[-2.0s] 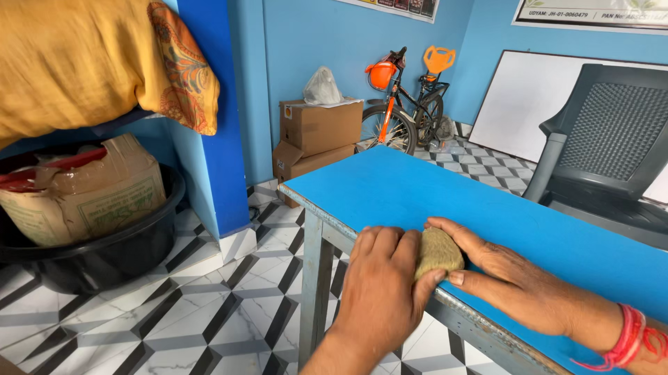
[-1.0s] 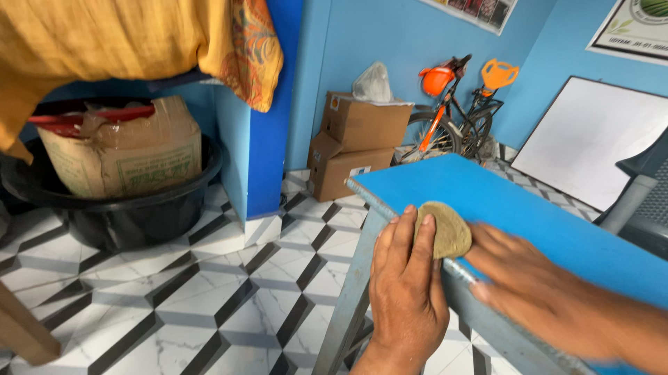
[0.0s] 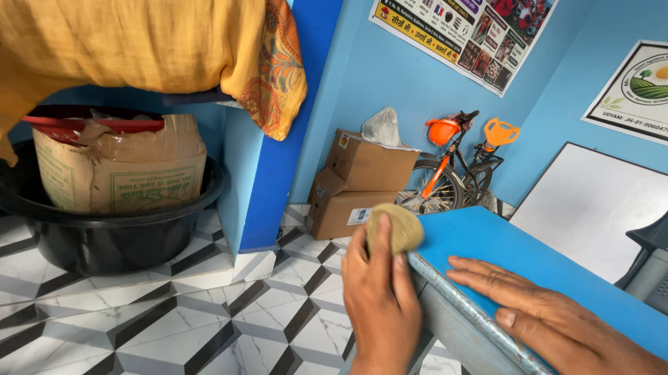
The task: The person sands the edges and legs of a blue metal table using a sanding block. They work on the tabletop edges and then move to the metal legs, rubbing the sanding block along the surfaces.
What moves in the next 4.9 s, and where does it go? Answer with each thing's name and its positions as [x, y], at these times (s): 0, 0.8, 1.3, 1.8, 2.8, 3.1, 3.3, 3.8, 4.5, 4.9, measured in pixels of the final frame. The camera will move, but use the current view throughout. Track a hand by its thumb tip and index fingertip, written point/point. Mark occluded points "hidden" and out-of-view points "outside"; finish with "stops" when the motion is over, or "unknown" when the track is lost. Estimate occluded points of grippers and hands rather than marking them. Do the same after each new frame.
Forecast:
tan sanding pad: [397, 230] [384, 235] [386, 227] [400, 227] [576, 365] [560, 345] outside outside outside outside
left hand: [397, 258]/[383, 217] [397, 259]/[376, 229] [389, 254]/[378, 220] [402, 257]/[392, 222] outside/[572, 353] outside/[567, 336] outside outside outside outside
right hand: [500, 310]/[460, 280] [497, 287]/[466, 268] [500, 288]/[464, 267] [503, 285]/[465, 264] [545, 261]/[505, 251] [545, 261]/[504, 252] [545, 259]/[506, 250] [520, 296]/[508, 283] outside outside

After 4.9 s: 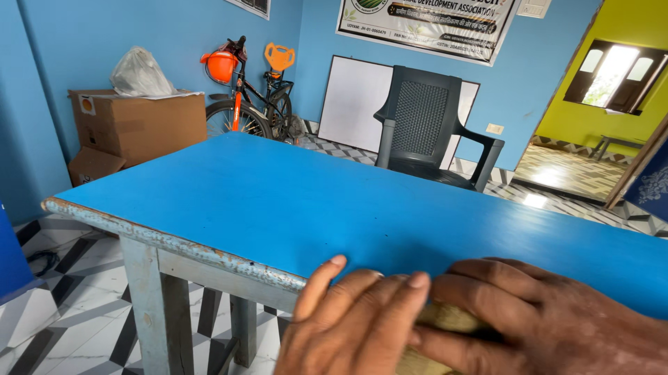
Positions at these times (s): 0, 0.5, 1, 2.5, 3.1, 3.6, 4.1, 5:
tan sanding pad: [444, 331] outside outside outside outside outside outside outside
left hand: [406, 329]/[406, 276] [486, 336]/[486, 315] [559, 365]/[541, 346] outside/[641, 308] outside outside outside outside
right hand: outside/[417, 338] [523, 374]/[516, 352] outside outside outside outside outside outside

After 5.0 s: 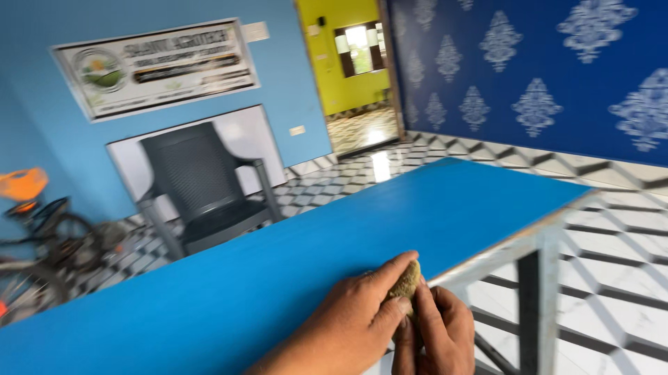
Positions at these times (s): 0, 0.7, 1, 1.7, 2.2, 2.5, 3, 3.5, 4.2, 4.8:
tan sanding pad: [405, 282] [319, 345] [279, 357] outside outside outside outside outside outside outside
left hand: [408, 302]/[409, 261] outside/[288, 320] outside/[240, 345] outside outside outside outside outside outside outside
right hand: [405, 313]/[420, 281] outside/[319, 313] outside/[288, 324] outside outside outside outside outside outside outside

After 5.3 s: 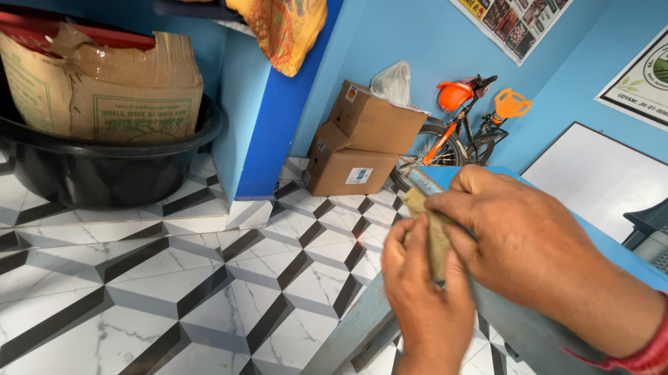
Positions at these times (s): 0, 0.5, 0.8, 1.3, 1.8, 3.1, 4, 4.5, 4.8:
tan sanding pad: [431, 231] [469, 271] [497, 300] [556, 361] [489, 273] [556, 327] [414, 266] [380, 302] [396, 289]
left hand: [455, 253]/[426, 219] [476, 272]/[438, 230] [497, 306]/[476, 268] outside [537, 356]/[481, 294] outside [441, 317]/[421, 295] [424, 348]/[393, 327] [426, 347]/[397, 315]
right hand: [445, 230]/[434, 207] [461, 268]/[436, 227] [482, 306]/[466, 254] outside [540, 368]/[498, 296] outside/[557, 336] [444, 331]/[431, 294] [415, 356]/[398, 322] [417, 356]/[406, 320]

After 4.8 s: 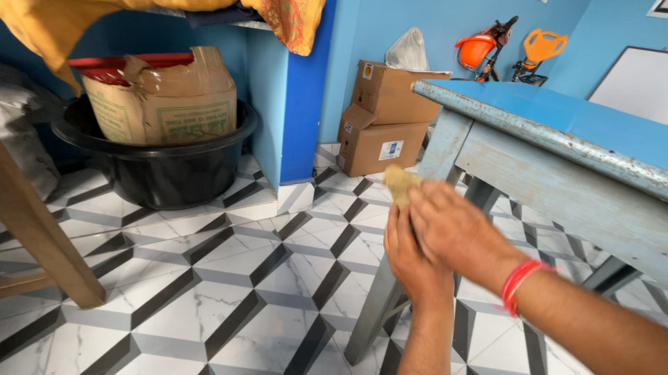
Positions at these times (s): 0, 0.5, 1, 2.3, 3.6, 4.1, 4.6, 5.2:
tan sanding pad: [401, 185] [400, 190] [400, 173] [344, 327] [419, 146] [400, 157] [392, 131] [403, 137]
left hand: [432, 223]/[406, 205] [445, 226]/[407, 201] [429, 214]/[405, 192] [366, 328]/[350, 321] [441, 172]/[410, 152] [397, 153]/[385, 133] [393, 130]/[407, 120] [382, 149]/[397, 124]
right hand: [426, 230]/[412, 205] [432, 230]/[407, 199] [431, 212]/[419, 183] [365, 328]/[362, 321] [440, 200]/[428, 167] [406, 178]/[401, 158] [428, 188]/[424, 162] [418, 155]/[414, 121]

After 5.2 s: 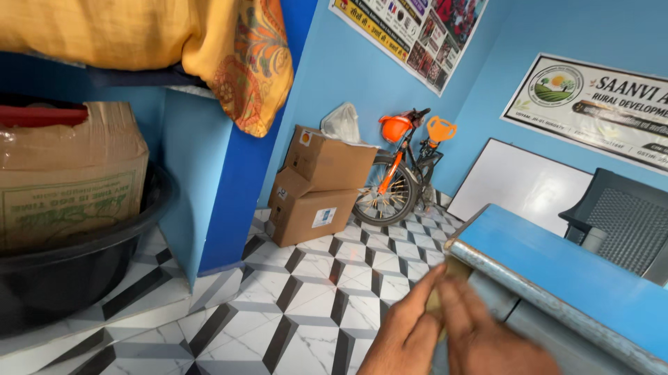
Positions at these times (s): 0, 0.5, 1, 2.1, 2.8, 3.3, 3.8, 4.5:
tan sanding pad: [444, 290] [434, 314] [432, 336] [424, 352] outside outside outside outside
left hand: [426, 315]/[436, 272] [427, 301]/[444, 287] [414, 367]/[428, 361] outside outside outside outside outside
right hand: [465, 315]/[448, 263] [464, 328]/[448, 286] outside/[427, 364] outside/[413, 369] outside outside outside outside

